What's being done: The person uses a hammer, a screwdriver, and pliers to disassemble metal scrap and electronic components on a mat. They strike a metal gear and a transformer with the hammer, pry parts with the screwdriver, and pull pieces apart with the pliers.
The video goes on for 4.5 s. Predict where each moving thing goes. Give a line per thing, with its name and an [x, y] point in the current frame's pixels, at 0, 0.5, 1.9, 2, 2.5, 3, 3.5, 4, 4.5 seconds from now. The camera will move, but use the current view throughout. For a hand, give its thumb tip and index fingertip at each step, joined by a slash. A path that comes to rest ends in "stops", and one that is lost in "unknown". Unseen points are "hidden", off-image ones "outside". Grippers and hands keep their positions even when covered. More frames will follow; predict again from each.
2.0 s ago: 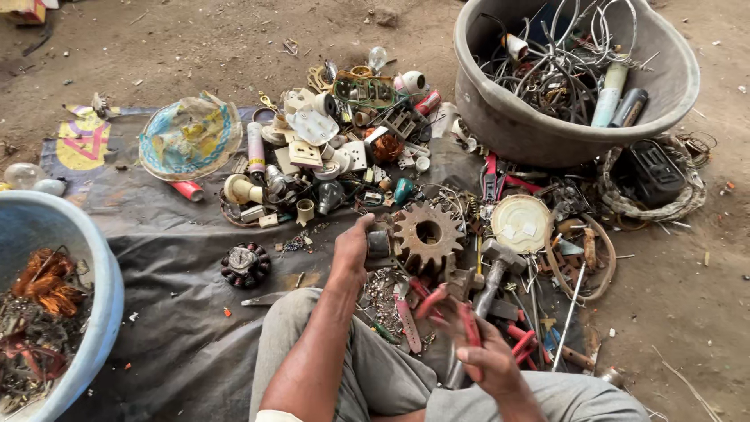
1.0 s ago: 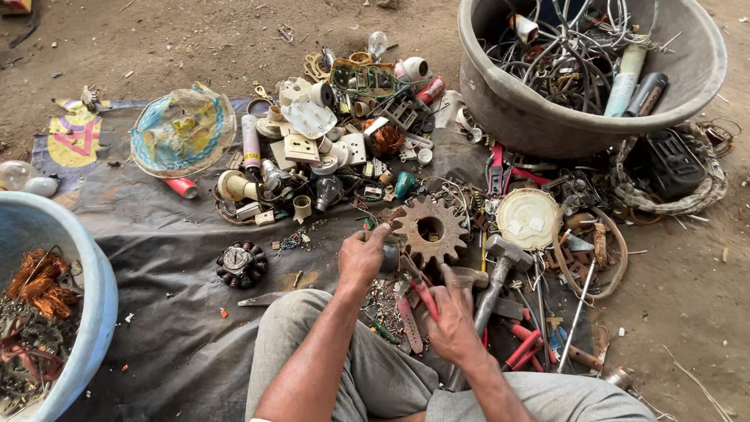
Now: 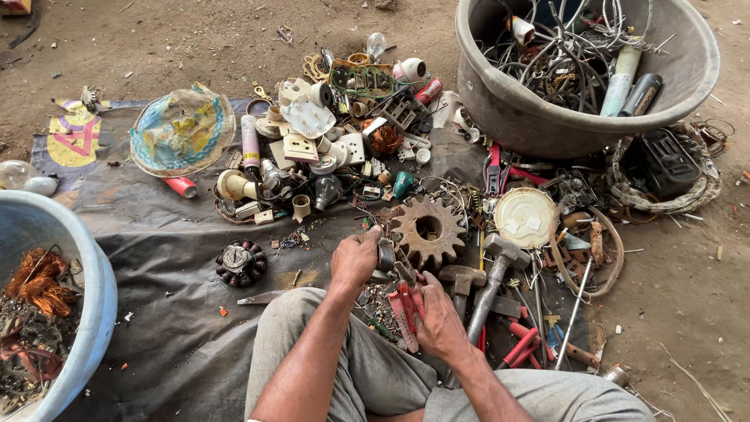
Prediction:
small metal transformer: [384, 254] [385, 256] [391, 262] [391, 262] [408, 235] [403, 215] [407, 215] [398, 242] [394, 240]
red-handled pliers: [411, 294] [414, 288] [422, 313] [423, 311] [433, 288] [436, 335] [500, 295] [465, 281] [453, 291]
left hand: [378, 226]/[369, 243] [378, 227]/[366, 245] [400, 239]/[388, 248] [401, 238]/[389, 247] [410, 215]/[390, 216] [412, 195]/[402, 202] [424, 204]/[395, 204] [387, 218]/[394, 220] [379, 211]/[386, 214]
right hand: [414, 306]/[414, 290] [421, 302]/[420, 278] [423, 344]/[438, 327] [428, 343]/[440, 325] [430, 318]/[445, 297] [438, 338]/[457, 320] [481, 317]/[491, 307] [470, 313]/[456, 271] [451, 329]/[437, 296]

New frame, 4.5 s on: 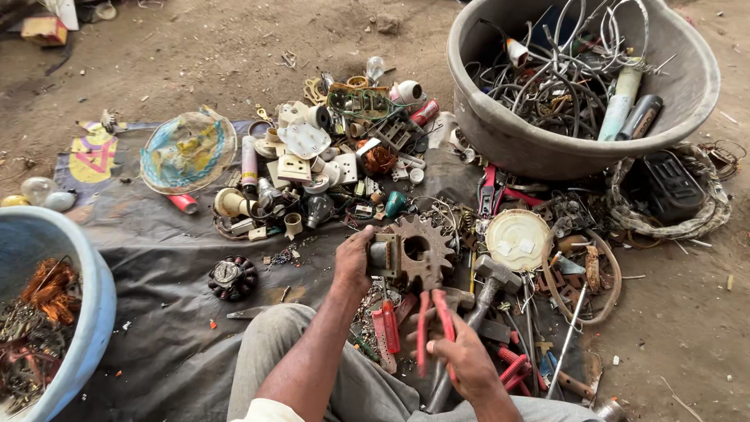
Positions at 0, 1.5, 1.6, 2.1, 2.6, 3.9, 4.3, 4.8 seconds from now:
small metal transformer: [384, 256] [386, 252] [385, 254] [378, 246] [391, 257] [397, 266] [397, 273] [393, 268]
red-handled pliers: [432, 309] [382, 333] [381, 326] stops
red-handled screwdriver: [388, 314] hidden hidden [444, 308] [438, 296] [426, 299] [424, 306] [420, 298]
left hand: [369, 227]/[377, 229] [363, 225]/[379, 226] [363, 226]/[379, 227] [359, 225]/[368, 221] [380, 228]/[387, 234] [397, 251]/[411, 247] [406, 270]/[416, 263] [403, 249]/[410, 254]
right hand: [432, 349]/[422, 314] [386, 314]/[396, 315] [389, 315]/[399, 314] [445, 299]/[447, 286] [418, 297]/[431, 281] [431, 323]/[428, 286] [433, 331]/[424, 296] [418, 318]/[422, 288]

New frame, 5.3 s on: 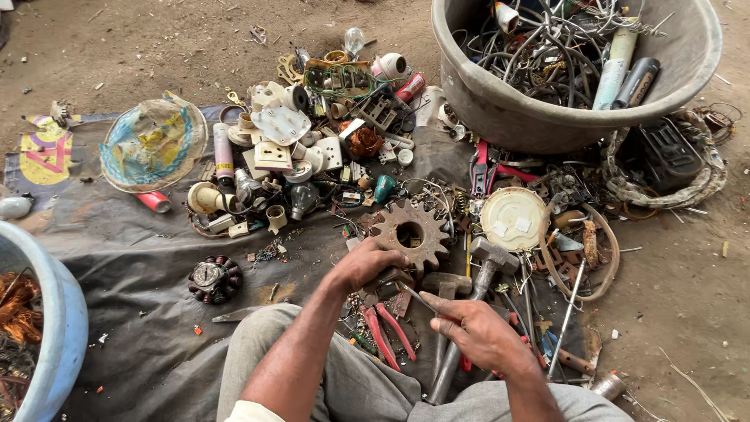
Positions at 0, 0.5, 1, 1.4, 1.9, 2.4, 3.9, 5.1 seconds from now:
small metal transformer: [390, 279] [385, 266] [392, 260] [385, 262] [388, 255] [389, 263] [399, 291] [419, 268]
red-handled screwdriver: [429, 307] [416, 296] [414, 298] [413, 294] [444, 296] [434, 294] [409, 311] [409, 311]
left hand: [404, 261]/[404, 268] [398, 243]/[401, 253] [399, 238]/[402, 247] [394, 242]/[396, 247] [390, 230]/[401, 235] [396, 239]/[407, 244] [419, 254]/[423, 272] [387, 224]/[425, 237]
right hand: [432, 325]/[422, 295] [412, 315]/[416, 284] [409, 310]/[417, 281] [416, 308]/[417, 277] [440, 306]/[440, 277] [436, 309]/[436, 281] [424, 291]/[424, 286] [449, 267]/[440, 272]

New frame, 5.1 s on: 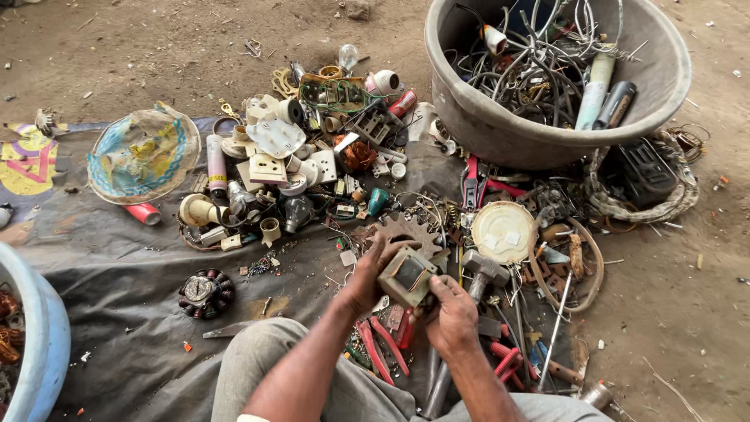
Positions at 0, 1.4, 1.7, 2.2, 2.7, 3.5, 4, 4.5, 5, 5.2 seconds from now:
small metal transformer: [409, 278] [410, 269] [379, 245] [379, 250] [379, 255] [402, 289] [383, 251] [406, 276] stops
red-handled screwdriver: [408, 325] [408, 325] [408, 325] [414, 308] [401, 324] [420, 311] [431, 338] [421, 308] [426, 308] [426, 305]
left hand: [379, 235]/[415, 247] [393, 239]/[403, 240] [360, 214]/[375, 216] [367, 234]/[378, 224] [372, 239]/[382, 227] [415, 284]/[422, 278] [367, 232]/[377, 224] [390, 252]/[401, 245] stops
right hand: [439, 277]/[430, 282] [425, 287]/[418, 293] [377, 357]/[387, 326] [418, 324]/[437, 293] [410, 332]/[414, 298] [444, 320]/[433, 315] [431, 309]/[434, 305] [418, 287]/[411, 291] [418, 289]/[416, 292] [420, 288]/[420, 293]

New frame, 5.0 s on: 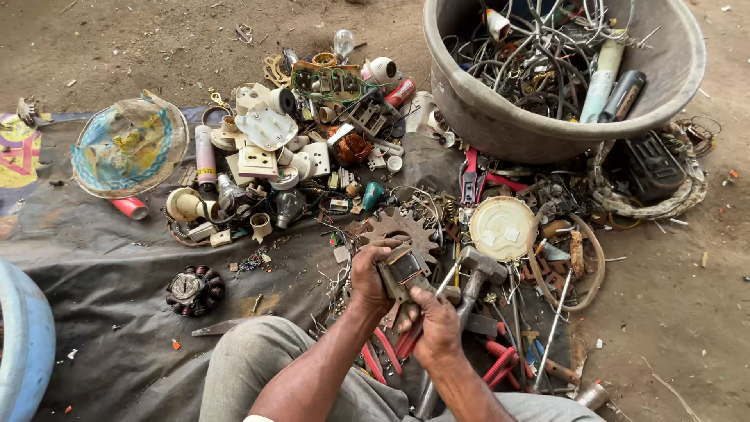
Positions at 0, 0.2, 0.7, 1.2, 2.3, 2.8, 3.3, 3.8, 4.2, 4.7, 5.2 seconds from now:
small metal transformer: [404, 273] [404, 274] [406, 275] [377, 249] [397, 264] [361, 242] [352, 236] [375, 249] [398, 292] [401, 269] [385, 268]
red-handled screwdriver: [422, 319] [421, 316] [422, 327] [426, 331] [419, 315] [442, 336] [475, 309] [500, 289] [422, 308] [428, 302] [441, 316]
left hand: [383, 251]/[399, 241] [383, 250]/[400, 240] [384, 250]/[398, 240] [355, 234]/[367, 224] [380, 242]/[387, 234] [338, 226]/[349, 219] [321, 216]/[340, 213] [351, 220]/[370, 225] [387, 223]/[418, 244] [391, 241]/[409, 240] [378, 251]/[403, 238]
right hand: [416, 288]/[413, 292] [418, 288]/[417, 293] [420, 295]/[421, 301] [420, 305]/[412, 312] [423, 282]/[420, 288] [455, 296]/[453, 306] [438, 273]/[450, 271] [508, 253]/[497, 251] [404, 328]/[413, 266] [407, 297]/[423, 269] [407, 327]/[418, 292]

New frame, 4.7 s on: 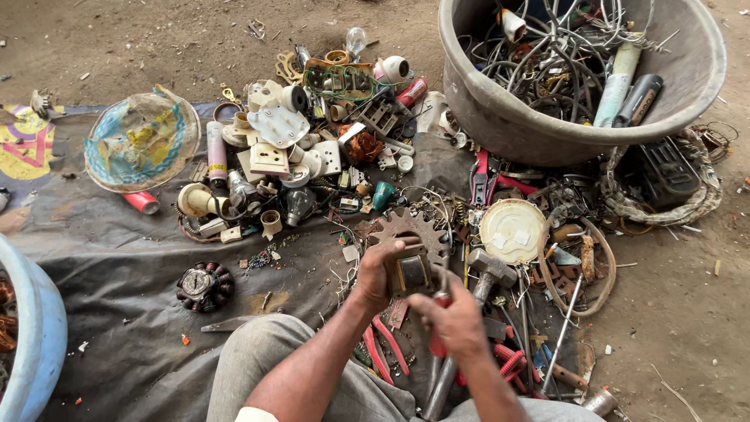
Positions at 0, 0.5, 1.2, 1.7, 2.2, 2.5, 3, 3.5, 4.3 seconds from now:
small metal transformer: [409, 270] [394, 268] [391, 264] [387, 266] [391, 267] [386, 270] [389, 260] [393, 256] [381, 251]
red-handled screwdriver: [441, 305] [435, 322] [425, 321] [427, 332] [421, 333] [432, 329] [422, 326] [422, 320] [429, 321]
left hand: [400, 242]/[418, 240] [387, 251]/[412, 239] [392, 254]/[406, 237] [382, 253]/[405, 241] [395, 260]/[410, 243] [383, 257]/[403, 244] [388, 253]/[400, 235] [395, 251]/[405, 234] [364, 230]/[396, 216]
right hand: [416, 298]/[431, 270] [415, 329]/[426, 293] [404, 323]/[420, 292] [407, 341]/[414, 302] [399, 331]/[406, 299] [406, 329]/[411, 291] [400, 321]/[404, 292] [404, 311]/[406, 287] [420, 328]/[421, 300]

